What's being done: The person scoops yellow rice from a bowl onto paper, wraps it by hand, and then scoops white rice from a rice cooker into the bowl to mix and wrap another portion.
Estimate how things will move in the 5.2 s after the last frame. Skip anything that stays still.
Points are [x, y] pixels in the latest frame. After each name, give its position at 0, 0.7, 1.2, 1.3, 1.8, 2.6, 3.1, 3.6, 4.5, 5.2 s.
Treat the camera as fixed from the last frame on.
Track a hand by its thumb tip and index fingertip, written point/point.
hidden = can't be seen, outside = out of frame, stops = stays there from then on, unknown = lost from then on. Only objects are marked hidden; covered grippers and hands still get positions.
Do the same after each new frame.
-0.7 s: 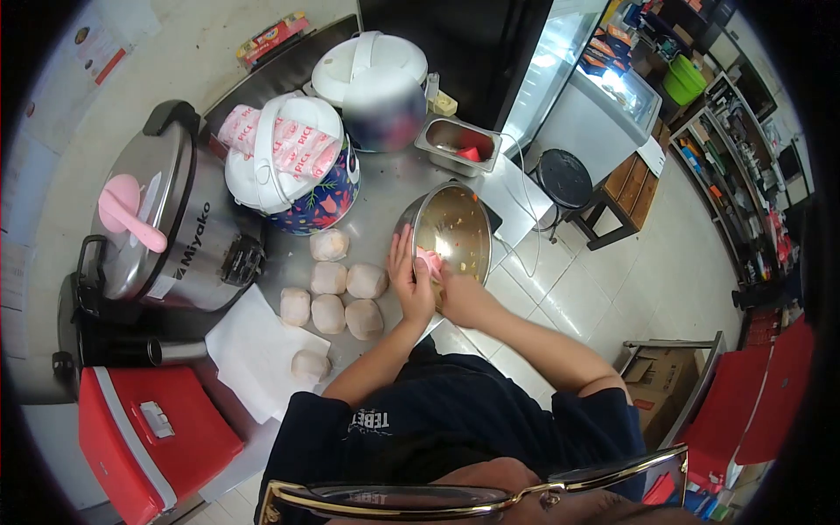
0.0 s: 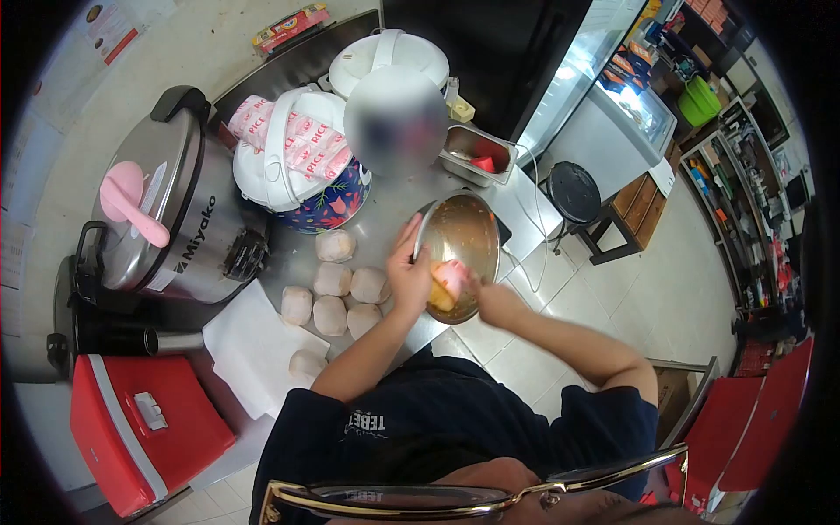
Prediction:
steel mixing bowl: [457, 255] [448, 246] [431, 244] stops
pink rice scoop with orange stains: [454, 278] [445, 245] [267, 373] [263, 377] [255, 352] [430, 240] [420, 244] stops
portion of yellow rice: [441, 297] [423, 237] [241, 372] [240, 377] [242, 367] [244, 352] [244, 352] [244, 352] hidden hidden
white wrapping paper sheet: [257, 346] [257, 346] [257, 346] [257, 346] [257, 346] [257, 346] [260, 349] [268, 373] stops
left hand: [425, 242]/[421, 216] [374, 239]/[382, 232] [278, 403]/[271, 388] [285, 410]/[276, 391] [289, 415]/[278, 393] [267, 403]/[264, 396] [263, 397]/[256, 389] [252, 420]/[249, 413] [262, 404]/[253, 387] [242, 385]/[230, 371]
right hand: [484, 296]/[473, 262] [457, 265]/[449, 263] [279, 391]/[267, 389] [274, 391]/[265, 389] [258, 365]/[254, 354] [412, 260]/[429, 230] [285, 355]/[270, 338] [301, 382]/[290, 382] [251, 353]/[239, 340] [249, 355]/[242, 350]

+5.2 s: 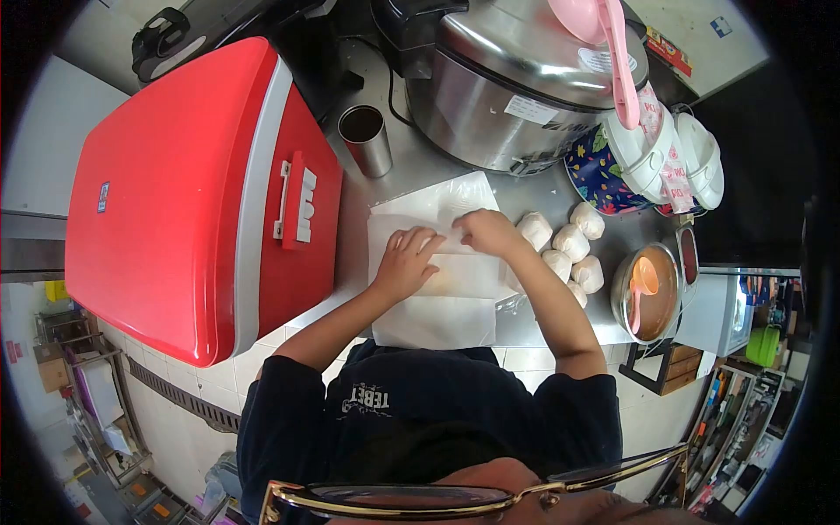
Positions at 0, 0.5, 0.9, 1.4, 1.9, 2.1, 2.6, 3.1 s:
white wrapping paper sheet: [440, 266] [434, 279] [433, 274] [433, 277] [453, 268] [464, 264] [458, 268] [467, 254]
left hand: [438, 264]/[442, 242] [397, 287]/[405, 279] [406, 278]/[404, 266] [412, 280]/[413, 273] [442, 278]/[444, 274] [453, 275]/[451, 257] [407, 286]/[408, 252] [444, 270]/[443, 211]
right hand: [465, 240]/[458, 228] [465, 292]/[458, 284] [465, 283]/[463, 271] [453, 275]/[458, 272] [463, 247]/[457, 247] [475, 244]/[471, 241] [476, 246]/[469, 243] [456, 240]/[479, 223]

